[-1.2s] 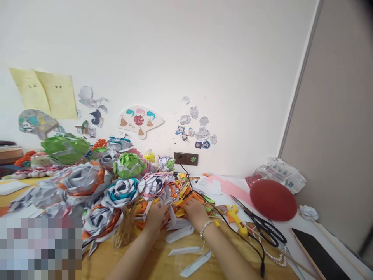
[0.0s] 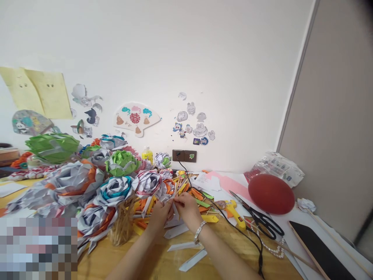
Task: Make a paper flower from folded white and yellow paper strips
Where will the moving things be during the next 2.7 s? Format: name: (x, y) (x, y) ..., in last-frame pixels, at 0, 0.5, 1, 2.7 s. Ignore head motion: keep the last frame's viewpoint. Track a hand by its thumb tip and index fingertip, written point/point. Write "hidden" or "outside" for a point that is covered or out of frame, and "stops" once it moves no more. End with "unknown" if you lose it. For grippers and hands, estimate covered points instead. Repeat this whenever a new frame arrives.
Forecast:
bunch of folded white paper strips: (173, 205) (164, 206) (169, 205) (173, 204)
left hand: (175, 197)/(168, 212) (162, 201)/(161, 204) (171, 196)/(171, 203) (173, 195)/(169, 204)
right hand: (176, 200)/(170, 203) (181, 217)/(178, 218) (185, 195)/(180, 194) (180, 202)/(175, 197)

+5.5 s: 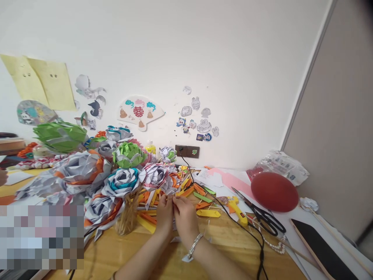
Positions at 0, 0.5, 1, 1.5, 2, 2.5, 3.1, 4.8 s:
bunch of folded white paper strips: (173, 201) (174, 199) (177, 195) (186, 194) (188, 194) (189, 197) (187, 211) (183, 199)
left hand: (173, 192)/(174, 200) (175, 194)/(176, 197) (180, 192)/(180, 199) (188, 194)/(188, 201) (192, 200)/(192, 198) (191, 199)/(191, 205) (192, 201)/(194, 213) (182, 192)/(178, 201)
right hand: (175, 202)/(167, 202) (176, 201)/(168, 202) (181, 197)/(177, 202) (184, 189)/(186, 194) (188, 187)/(191, 193) (189, 187)/(196, 193) (184, 192)/(191, 197) (185, 196)/(185, 197)

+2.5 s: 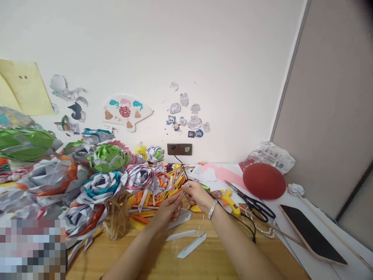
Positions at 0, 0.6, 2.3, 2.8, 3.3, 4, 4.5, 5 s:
bunch of folded white paper strips: (181, 195) (179, 209) (176, 197) (173, 194) (174, 193) (174, 193) (170, 196) (173, 196)
left hand: (183, 197)/(184, 203) (183, 200)/(186, 210) (174, 191)/(171, 200) (176, 193)/(175, 199) unknown
right hand: (181, 186)/(188, 190) (175, 191)/(184, 195) (177, 195)/(178, 196) (177, 194)/(177, 195) (175, 188)/(178, 191) (177, 191)/(177, 191) (204, 211)/(199, 208) (202, 199)/(198, 203)

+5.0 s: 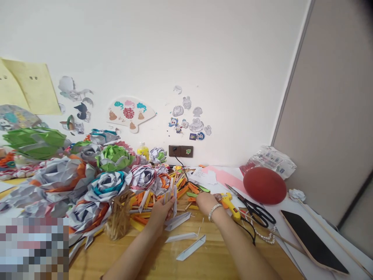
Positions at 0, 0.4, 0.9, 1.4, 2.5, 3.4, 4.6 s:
bunch of folded white paper strips: (174, 198) (174, 198) (173, 196) (171, 194) (177, 198) (177, 199) (164, 198)
folded yellow paper strip: (194, 208) (200, 212) (200, 213) (181, 197) (182, 197) hidden hidden
left hand: (177, 196)/(177, 203) (178, 196)/(177, 203) (179, 197)/(177, 202) (180, 195)/(178, 199) (185, 200)/(184, 204) (185, 203)/(185, 203) (170, 192)/(164, 203)
right hand: (202, 202)/(198, 205) (202, 210)/(199, 208) (200, 216)/(198, 212) (182, 196)/(183, 197) (181, 188)/(182, 191) (184, 189)/(185, 192) (182, 209)/(181, 210)

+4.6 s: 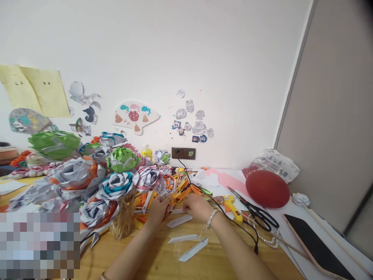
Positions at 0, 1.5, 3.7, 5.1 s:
bunch of folded white paper strips: (167, 199) (177, 196) (185, 205) (187, 198)
left hand: (173, 193)/(167, 204) (183, 198)/(180, 203) (188, 201)/(188, 211) (186, 205)/(189, 205)
right hand: (185, 210)/(184, 212) (181, 219)/(179, 183) (178, 197)/(185, 199) (184, 191)/(189, 196)

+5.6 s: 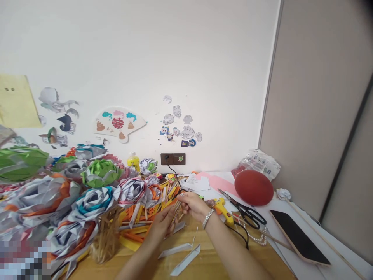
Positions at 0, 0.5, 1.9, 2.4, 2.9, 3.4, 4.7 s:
bunch of folded white paper strips: (177, 212) (178, 209) (174, 209) (175, 218) (175, 220) (177, 216) (180, 205)
left hand: (176, 207)/(179, 217) (178, 208)/(181, 212) (174, 213)/(175, 221) (178, 210)/(178, 218) (179, 216)/(180, 219) (180, 208)/(180, 220) (181, 213)/(184, 210)
right hand: (175, 196)/(182, 202) (175, 195)/(179, 199) (172, 204)/(175, 207) (172, 201)/(177, 204) (175, 198)/(175, 204) (176, 194)/(178, 202) (181, 190)/(183, 199)

